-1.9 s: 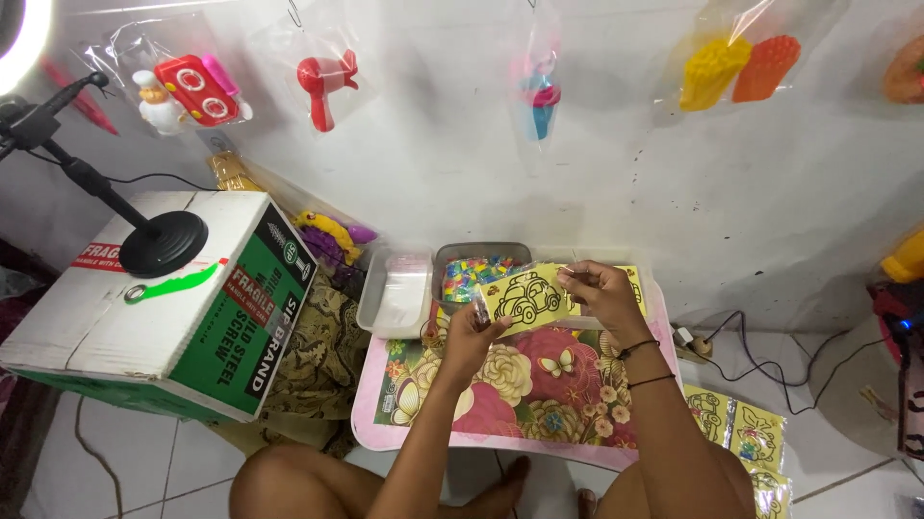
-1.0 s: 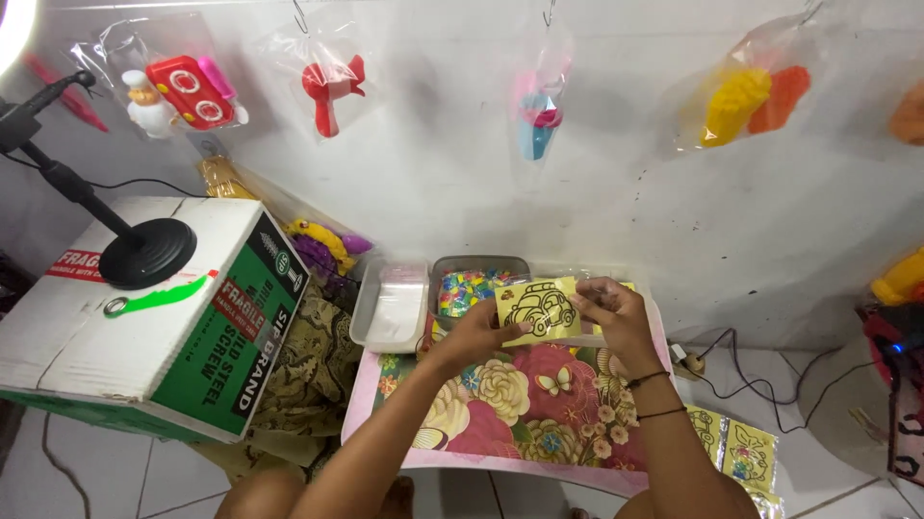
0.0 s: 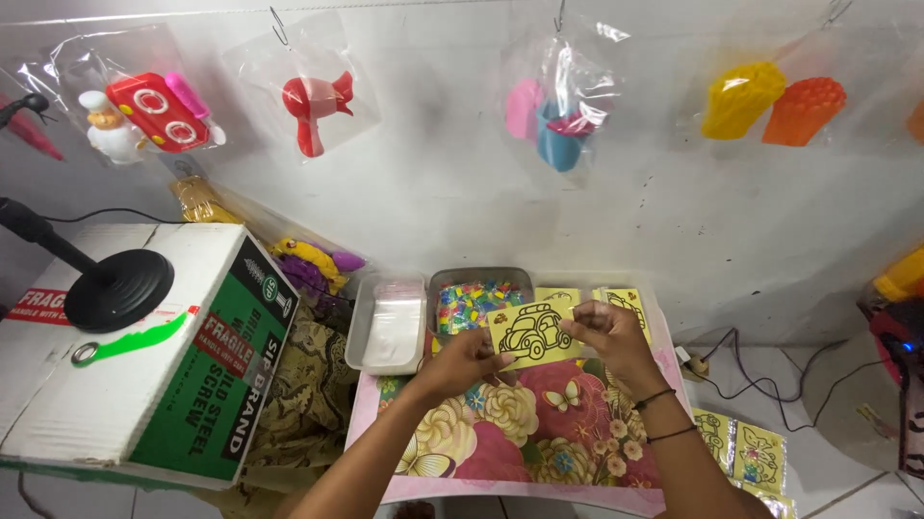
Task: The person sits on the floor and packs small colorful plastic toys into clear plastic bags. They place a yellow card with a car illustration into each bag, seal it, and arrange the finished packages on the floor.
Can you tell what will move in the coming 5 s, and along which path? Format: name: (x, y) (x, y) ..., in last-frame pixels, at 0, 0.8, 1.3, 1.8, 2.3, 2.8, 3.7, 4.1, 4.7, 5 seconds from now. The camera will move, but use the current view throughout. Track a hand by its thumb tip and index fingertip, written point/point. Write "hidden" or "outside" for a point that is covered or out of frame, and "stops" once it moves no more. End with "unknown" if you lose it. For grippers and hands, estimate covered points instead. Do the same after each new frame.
clear plastic bag with yellow car card: (534, 333) (524, 314) (523, 307) (519, 307) (516, 304) (505, 304) (466, 270) (472, 273) stops
left hand: (506, 358)/(507, 351) (491, 331)/(493, 313) (493, 330)/(494, 319) (497, 331)/(491, 324) (492, 326)/(488, 319) (483, 314)/(487, 309) (446, 285)/(447, 276) (452, 286)/(456, 279) stops
right hand: (560, 324)/(567, 321) (553, 311)/(560, 308) (553, 298)/(559, 297) (552, 305)/(558, 297) (550, 304)/(559, 292) (550, 299)/(550, 298) (469, 377)/(463, 367) (446, 406)/(442, 384) (447, 397)/(456, 395) (451, 393)/(452, 392)

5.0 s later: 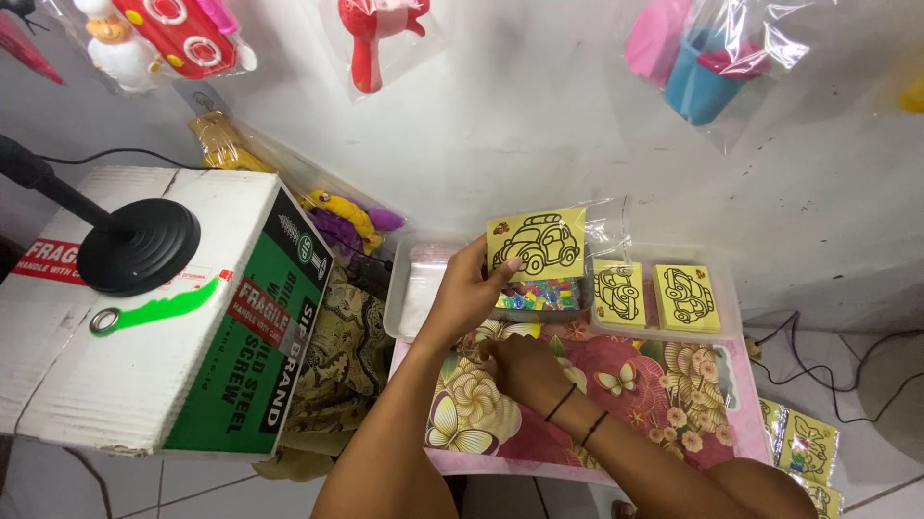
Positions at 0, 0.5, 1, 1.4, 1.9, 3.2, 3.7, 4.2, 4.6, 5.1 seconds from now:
right hand: (491, 365)/(491, 364) (500, 339)/(505, 343) (551, 335)/(549, 329) (546, 346)/(547, 342) (550, 360)/(552, 355) (543, 363)/(528, 351) (542, 361)/(522, 351) (537, 361)/(516, 351) (538, 361)/(517, 358) (529, 361)/(520, 368)

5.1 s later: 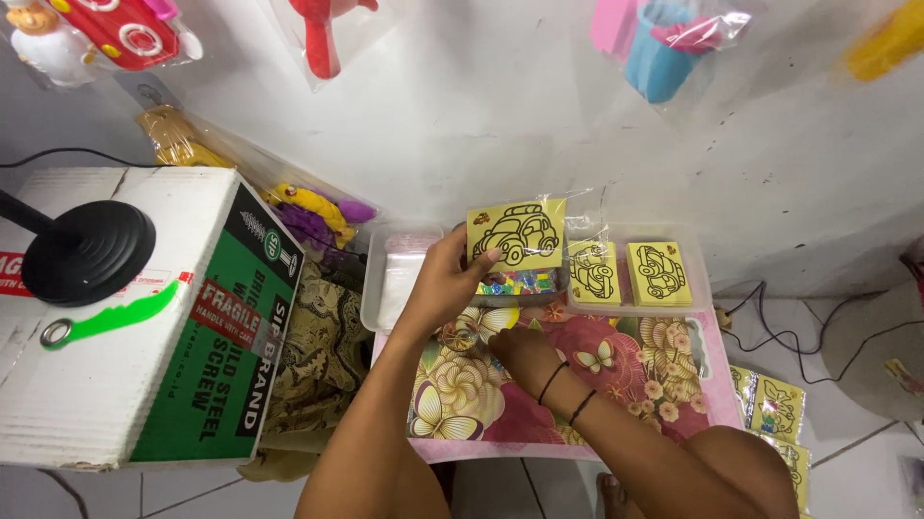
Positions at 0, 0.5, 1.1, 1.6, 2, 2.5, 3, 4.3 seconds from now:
clear plastic bag with yellow car card: (518, 234) (516, 236) (516, 238) (520, 241) (521, 244) (538, 257) (544, 267) (546, 271)
left hand: (492, 253)/(492, 245) (491, 254)/(491, 246) (490, 255)/(492, 244) (494, 259)/(494, 245) (498, 262)/(502, 248) (516, 272)/(518, 263) (518, 278)/(522, 268) (522, 289)/(526, 274)
right hand: (510, 346)/(501, 353) (504, 350)/(494, 356) (551, 297)/(539, 298) (642, 235)/(652, 210) (644, 232)/(649, 230) (598, 258)/(593, 250) (581, 280)/(580, 268) (585, 267)/(591, 277)

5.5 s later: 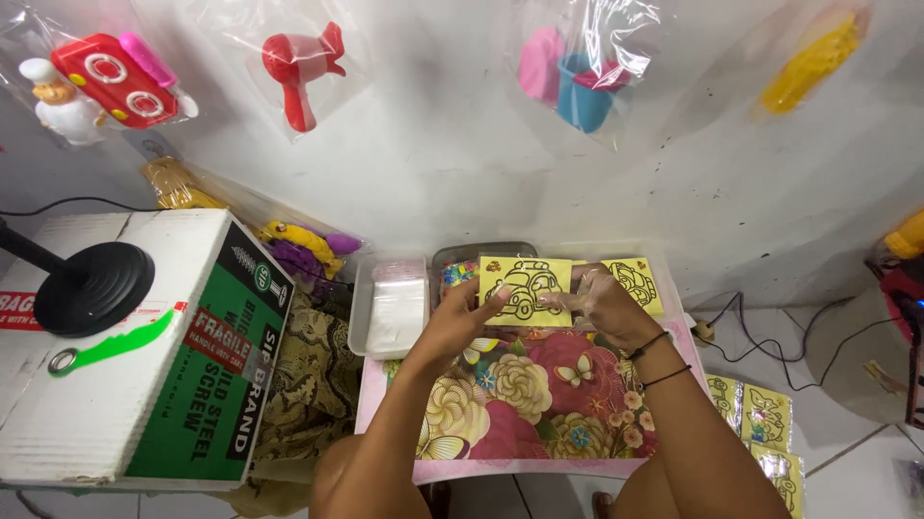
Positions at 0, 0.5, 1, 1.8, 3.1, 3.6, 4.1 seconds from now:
clear plastic bag with yellow car card: (525, 291) (520, 305) (515, 309) (427, 254) (421, 261) (436, 266) (441, 266)
left hand: (510, 297)/(517, 292) (499, 324)/(498, 308) (498, 329)/(496, 316) (416, 279)/(414, 270) (411, 285)/(408, 273) (420, 288)/(418, 277) (424, 287)/(423, 274)
right hand: (546, 299)/(573, 305) (547, 322)/(548, 309) (543, 319)/(543, 309) (480, 362)/(469, 350) (522, 311)/(512, 311) (537, 280)/(529, 273) (538, 285)/(536, 275)

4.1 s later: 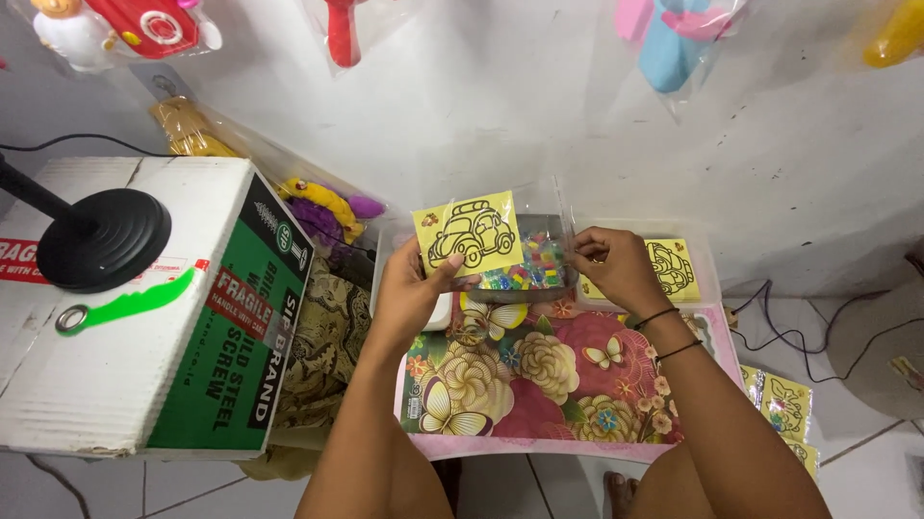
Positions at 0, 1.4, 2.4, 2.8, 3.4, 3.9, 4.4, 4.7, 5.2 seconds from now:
clear plastic bag with yellow car card: (471, 236) (534, 285) (557, 300) (559, 294) (558, 297) (557, 295) (559, 296) (558, 297) (524, 273)
bunch of small colorful plastic toys: hidden (573, 276) (545, 283) (547, 279) (559, 285) (559, 284) (560, 285) (559, 288) (523, 261)
left hand: (455, 258)/(453, 244) (509, 306)/(510, 289) (530, 319)/(533, 296) (544, 311)/(538, 256) (536, 311)/(552, 280) (528, 320)/(546, 275) (530, 312)/(546, 277) (530, 310)/(548, 282) (503, 288)/(517, 261)
right hand: (571, 263)/(570, 253) (602, 284)/(600, 268) (599, 310)/(597, 296) (576, 284)/(589, 300) (571, 294)/(565, 285) (568, 308)/(570, 291) (578, 310)/(572, 291) (566, 310)/(569, 299) (636, 242)/(601, 251)

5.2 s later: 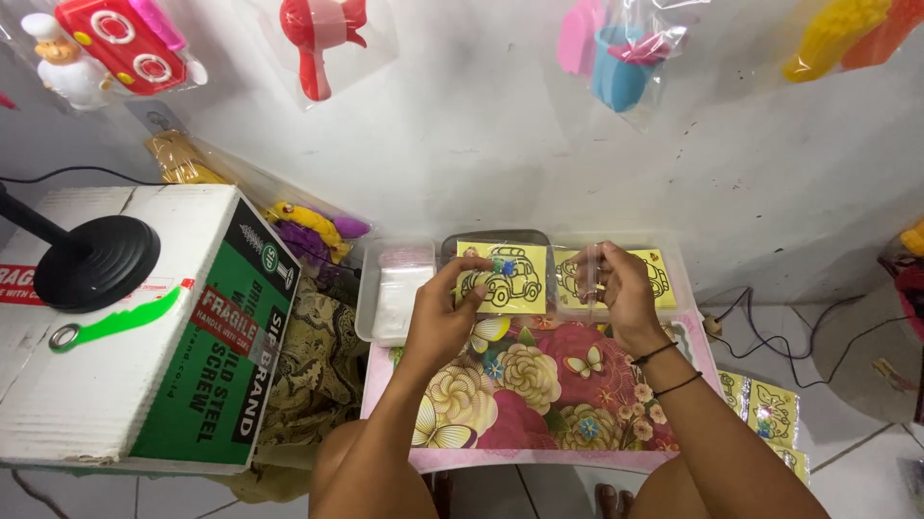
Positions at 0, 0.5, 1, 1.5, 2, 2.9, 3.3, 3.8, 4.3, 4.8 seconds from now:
clear plastic bag with yellow car card: (502, 278) (493, 270) (526, 274) (532, 308) (527, 319) (517, 316) (521, 321) (521, 315) (509, 312) (508, 312)
bunch of small colorful plastic toys: (501, 267) (489, 260) (518, 263) (519, 319) (513, 333) (504, 331) (510, 340) (508, 328) (502, 312) (498, 312)
left hand: (482, 292)/(493, 265) (473, 281)/(480, 251) (522, 313)/(517, 271) (494, 296)/(485, 282) (488, 294)/(477, 247) (482, 287)/(484, 289) (477, 284)/(485, 277) (515, 335)/(510, 254) (516, 313)/(500, 265) (517, 309)/(495, 264)
right hand: (607, 245)/(576, 256) (601, 255)/(597, 248) (555, 270)/(548, 243) (556, 305)/(558, 239) (544, 316)/(531, 254) (545, 287)/(544, 305) (548, 283)/(549, 293) (554, 281)/(551, 285) (540, 323)/(539, 281) (515, 333)/(530, 273)

